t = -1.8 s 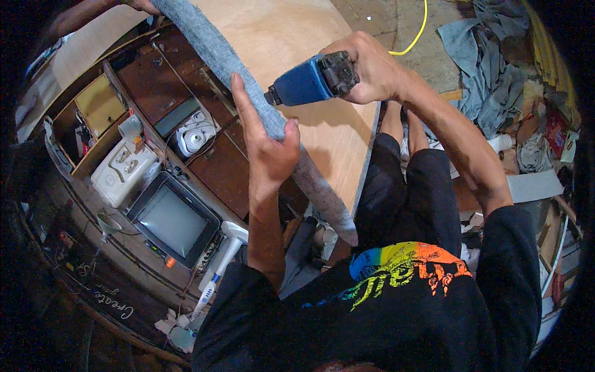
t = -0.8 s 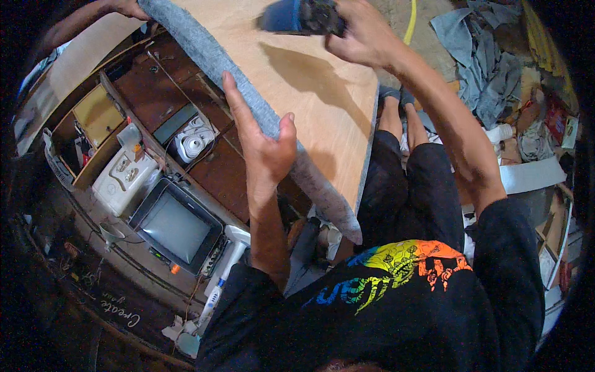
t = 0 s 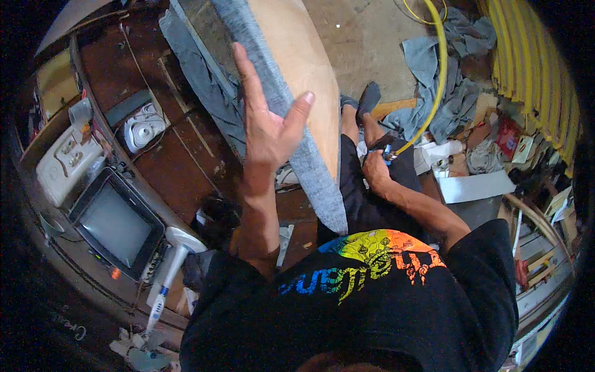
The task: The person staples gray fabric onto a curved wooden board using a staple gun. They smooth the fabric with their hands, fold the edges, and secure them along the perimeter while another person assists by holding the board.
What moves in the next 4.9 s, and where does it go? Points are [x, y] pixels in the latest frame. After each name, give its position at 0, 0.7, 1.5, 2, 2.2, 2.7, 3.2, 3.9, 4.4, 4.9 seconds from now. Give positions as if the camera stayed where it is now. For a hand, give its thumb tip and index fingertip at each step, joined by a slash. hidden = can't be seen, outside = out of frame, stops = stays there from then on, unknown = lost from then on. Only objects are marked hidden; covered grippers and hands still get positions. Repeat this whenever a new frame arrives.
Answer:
wooden board covered in gray fabric: [286, 70] [298, 88] [299, 91] [289, 81] [292, 79] [291, 73] [295, 69] [320, 85] [315, 92] [294, 91]
left hand: [310, 97]/[240, 46] [337, 152]/[312, 120] [283, 114]/[315, 98] [315, 154]/[272, 121] [321, 154]/[272, 122] [262, 105]/[262, 80] [327, 136]/[310, 90] [357, 181]/[324, 150] [326, 168]/[307, 132] [261, 118]/[295, 100]
right hand: [368, 169]/[370, 160] [368, 172]/[366, 170] [327, 151]/[332, 170] [324, 147]/[328, 164] [326, 133]/[327, 153] [313, 128]/[318, 150] [333, 140]/[333, 159] [363, 141]/[350, 154] [353, 143]/[347, 157] [323, 150]/[330, 166]

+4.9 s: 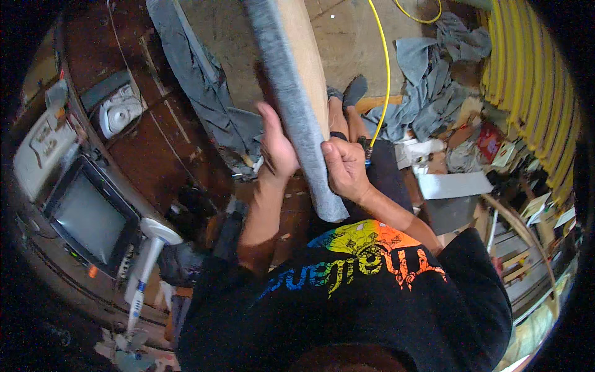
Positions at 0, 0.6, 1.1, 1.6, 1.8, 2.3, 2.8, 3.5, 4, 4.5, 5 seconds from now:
wooden board covered in gray fabric: [296, 79] [285, 64] [279, 61] [279, 69] [278, 72] [279, 60] [274, 50] [279, 58] [285, 74] [302, 77] [318, 92]
blue pneumatic staple gun: [365, 153] [365, 153] [365, 153] [358, 152] [365, 142] [341, 60] [328, 75] [321, 125] [331, 142] [370, 153] [369, 155]
left hand: [259, 105]/[295, 88] [269, 111]/[229, 69] [285, 136]/[253, 92] [280, 138]/[248, 93] [280, 138]/[248, 92] [281, 136]/[249, 90] [282, 138]/[248, 90] [277, 143]/[247, 89] [284, 149]/[245, 85] [325, 152]/[258, 112] [353, 166]/[304, 127]
right hand: [322, 144]/[326, 161] [289, 152]/[297, 165] [299, 151]/[303, 158] [345, 174]/[338, 159] [354, 162]/[348, 149] [362, 86]/[360, 72] [344, 83]/[333, 69] [339, 130]/[328, 107] [349, 148]/[339, 128] [361, 165]/[361, 154] [351, 170]/[351, 164]

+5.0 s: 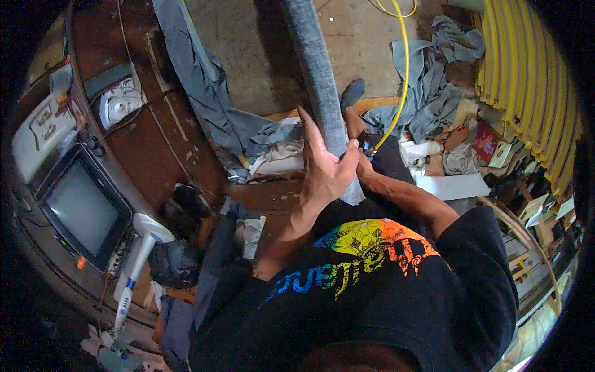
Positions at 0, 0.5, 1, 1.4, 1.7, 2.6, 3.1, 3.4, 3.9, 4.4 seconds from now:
wooden board covered in gray fabric: [316, 70] [321, 78] [318, 77] [297, 74] [295, 74] [313, 69] [303, 81] [303, 82] [309, 75] [316, 80]
blue pneumatic staple gun: [366, 153] [371, 141] [361, 144] [363, 151] stops
left hand: [352, 144]/[302, 103] [352, 142]/[323, 106] [310, 158]/[309, 111] [268, 112]/[295, 110] [275, 118]/[293, 120] [344, 159]/[318, 116] [278, 106]/[300, 95] [313, 127]/[278, 87] [328, 146]/[309, 103] [326, 199]/[315, 161]
right hand: [349, 167]/[349, 161] [359, 167]/[361, 166] [354, 173]/[352, 170] [334, 147]/[329, 163] [330, 153]/[327, 171] [342, 156]/[338, 172] [333, 159]/[334, 178] [325, 159]/[324, 176] [327, 163]/[326, 175] [345, 157]/[351, 174]

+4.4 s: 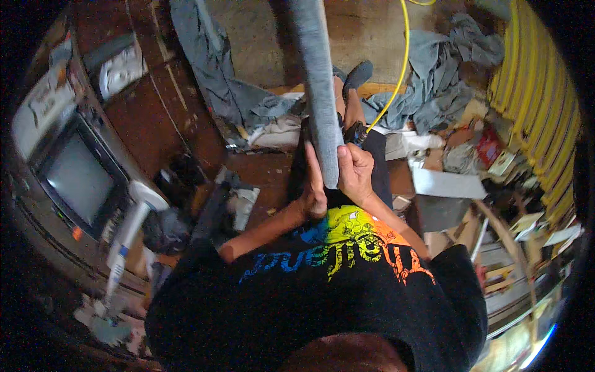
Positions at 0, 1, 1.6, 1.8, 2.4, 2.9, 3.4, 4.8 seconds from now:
wooden board covered in gray fabric: [316, 65] [304, 83] [310, 72] [299, 66] [297, 54] [296, 56] [293, 56] outside
blue pneumatic staple gun: [357, 136] [357, 136] [357, 136] [360, 138] [378, 122] [366, 159] [367, 148] [418, 159]
left hand: [313, 186]/[308, 146] [305, 136]/[282, 88] [309, 149]/[301, 104] [301, 153]/[284, 103] [300, 152]/[285, 102] [302, 155]/[287, 104] [298, 156]/[284, 104] [311, 81]/[261, 45]
right hand: [338, 147]/[342, 163] [314, 148]/[316, 161] [327, 149]/[328, 139] [331, 155]/[326, 135] [383, 132]/[382, 121] [357, 164]/[347, 140] [354, 153]/[345, 130] [416, 168]/[422, 168]

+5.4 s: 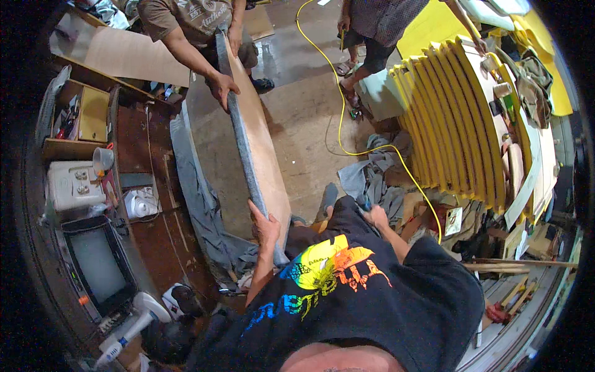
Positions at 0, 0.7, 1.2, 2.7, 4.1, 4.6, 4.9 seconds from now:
wooden board covered in gray fabric: [258, 149] [264, 127] [249, 103] [246, 104] [250, 105] [247, 98] [248, 107]
blue pneumatic staple gun: [365, 204] [306, 121] [309, 102] [306, 112] [319, 176] [324, 170] [316, 156]
left hand: [277, 213]/[254, 199] [273, 211]/[252, 204] [261, 156]/[244, 153] [241, 148]/[225, 149] [259, 152]/[243, 148] stops
right hand: [373, 212]/[378, 210] [311, 140]/[305, 137] [305, 109]/[307, 109] [305, 125]/[306, 128] [318, 185]/[320, 185] [321, 187]/[323, 187] [275, 123]/[277, 130]

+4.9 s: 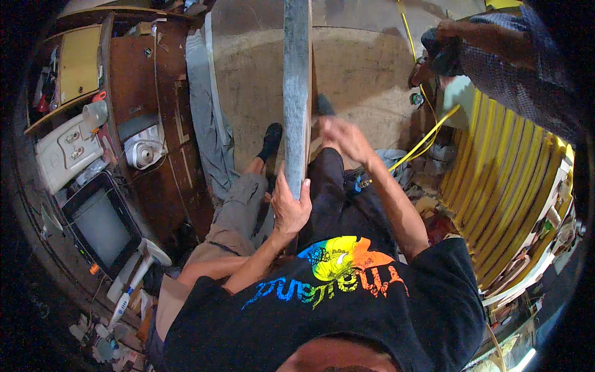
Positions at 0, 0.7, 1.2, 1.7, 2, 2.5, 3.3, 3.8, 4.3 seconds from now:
wooden board covered in gray fabric: [297, 98] [298, 109] [327, 90] [335, 54] [323, 94] [321, 94] [323, 87] [341, 62] [332, 64]
left hand: [306, 182]/[282, 163] [277, 112]/[293, 94] [330, 80]/[316, 45] [325, 82]/[306, 53] [216, 93]/[201, 104] [146, 153]/[148, 155] [300, 136]/[308, 131] [327, 148]/[309, 129] [324, 177]/[302, 143]
right hand: [330, 132]/[327, 133] [299, 62]/[306, 76] [336, 65]/[328, 81] [340, 53]/[331, 63] [347, 58]/[346, 76] [360, 55]/[357, 68] [358, 59]/[359, 78] [351, 60]/[354, 78] [353, 56]/[355, 76]

